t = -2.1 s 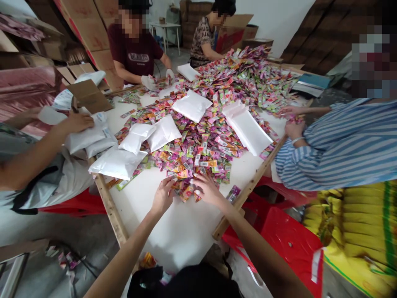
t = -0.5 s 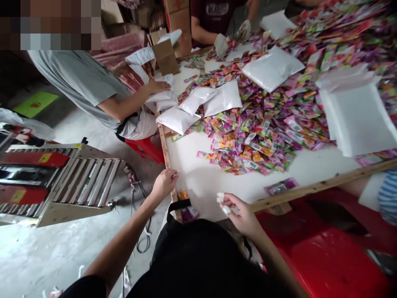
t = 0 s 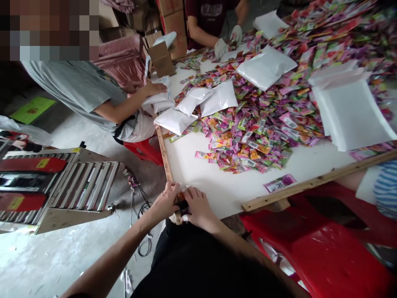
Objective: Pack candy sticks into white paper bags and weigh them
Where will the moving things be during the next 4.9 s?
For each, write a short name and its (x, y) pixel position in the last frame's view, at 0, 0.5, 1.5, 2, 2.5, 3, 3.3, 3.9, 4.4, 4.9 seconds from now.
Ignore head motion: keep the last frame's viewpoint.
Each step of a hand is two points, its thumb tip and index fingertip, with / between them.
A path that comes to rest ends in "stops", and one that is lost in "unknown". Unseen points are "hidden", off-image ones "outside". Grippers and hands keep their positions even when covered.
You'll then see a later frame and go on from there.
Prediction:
few purple and orange candy packets: (181, 201) (215, 175) hidden hidden hidden hidden hidden hidden hidden hidden
left hand: (176, 206)/(182, 188) (150, 214)/(157, 205) (230, 169)/(226, 146) (231, 164)/(228, 144) (230, 162)/(229, 145) (226, 159)/(222, 143) (214, 152)/(216, 143) (211, 146)/(205, 135) (243, 154)/(243, 138) (218, 164)/(221, 162)
right hand: (185, 216)/(183, 192) (220, 183)/(213, 173) (232, 132)/(232, 117) (256, 114)/(276, 93) (272, 101)/(275, 90) (249, 152)/(243, 128) (242, 158)/(237, 137) (252, 166)/(248, 155) (243, 159)/(246, 144) (266, 158)/(273, 147)

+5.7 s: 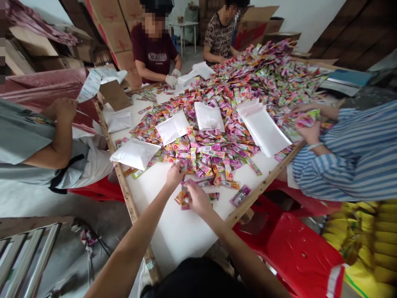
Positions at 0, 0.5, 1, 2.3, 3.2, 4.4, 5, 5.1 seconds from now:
bunch of colorful candy sticks: (185, 197) (179, 197) (188, 187) (222, 197) (226, 183) (197, 167) (206, 176) (203, 149)
bunch of pink candy sticks: hidden (179, 179) (162, 171) (205, 198) (184, 185) (181, 178) (162, 173) (169, 151)
left hand: (183, 171)/(182, 168) (182, 182)/(177, 180) (167, 174)/(158, 169) (198, 199)/(203, 197) (179, 189)/(178, 189) (185, 185)/(181, 182) (173, 171)/(170, 174) (176, 156)/(176, 153)
right hand: (190, 197)/(186, 187) (183, 199)/(181, 194) (191, 194)/(185, 188) (229, 198)/(224, 197) (229, 189)/(229, 186) (197, 171)/(198, 166) (201, 182)/(202, 179) (194, 156)/(196, 156)

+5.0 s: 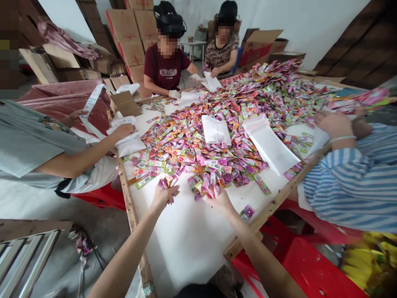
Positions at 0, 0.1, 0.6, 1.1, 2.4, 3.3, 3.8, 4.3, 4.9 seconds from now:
bunch of colorful candy sticks: (212, 191) (210, 163) (214, 171) (180, 172) (201, 199) (181, 214) (212, 207) (204, 180) hidden
bunch of pink candy sticks: (167, 185) (175, 162) (174, 195) hidden (160, 180) (168, 208) (158, 207) (167, 161) (176, 148)
left hand: (178, 184)/(175, 187) (182, 168)/(181, 165) (170, 196)/(173, 188) unknown
right hand: (206, 197)/(207, 195) (200, 169)/(202, 169) (203, 180)/(204, 177) (178, 178)/(181, 174) (199, 204)/(199, 197) (188, 216)/(183, 211) (207, 216)/(208, 214) (196, 179)/(196, 174) unknown

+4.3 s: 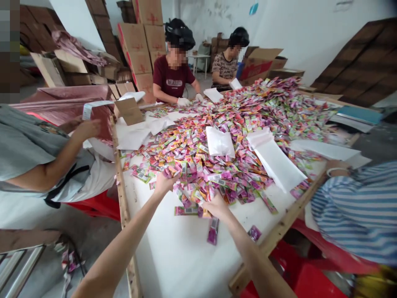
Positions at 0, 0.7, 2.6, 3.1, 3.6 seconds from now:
bunch of colorful candy sticks: (207, 195) hidden (212, 230) (215, 257) outside
bunch of pink candy sticks: (169, 172) (179, 159) (180, 229) (179, 231) (180, 233)
left hand: (179, 176)/(175, 181) (184, 166)/(181, 169) (196, 238)/(191, 235) (197, 240)/(192, 241) (193, 246)/(186, 244)

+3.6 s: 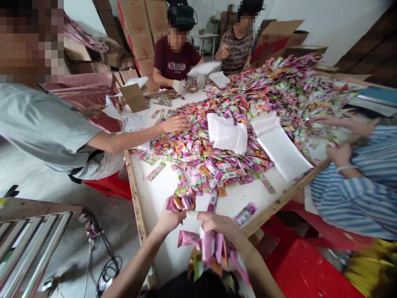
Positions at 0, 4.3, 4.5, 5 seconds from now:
white paper bag: hidden hidden (143, 168) (167, 188)
bunch of colorful candy sticks: (210, 247) hidden hidden (254, 218)

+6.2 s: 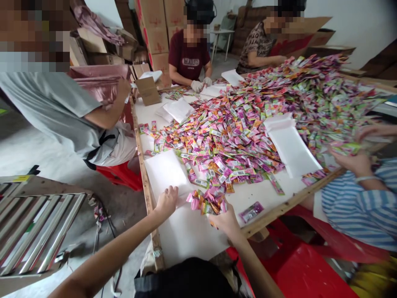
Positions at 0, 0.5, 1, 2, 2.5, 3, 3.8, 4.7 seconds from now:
white paper bag: (167, 175) (168, 181) (156, 186) (149, 188) (179, 168) (189, 176) (182, 184) (178, 230)
bunch of colorful candy sticks: (208, 202) (188, 213) (193, 195) (182, 199) (193, 201) (197, 211) (188, 229) (175, 281)
left hand: (171, 198)/(176, 193) (175, 200)/(177, 201) (178, 197)/(179, 196) (175, 196)/(179, 192) (183, 205)/(176, 194) (182, 209)/(182, 213) (189, 214)/(194, 220) (168, 271)/(166, 284)
right hand: (210, 215)/(211, 206) (192, 213)/(191, 203) (198, 199)/(198, 190) (185, 200)/(186, 193) (191, 201)/(195, 190) (196, 201)/(195, 194) (199, 224)/(204, 206) (206, 269)/(212, 279)

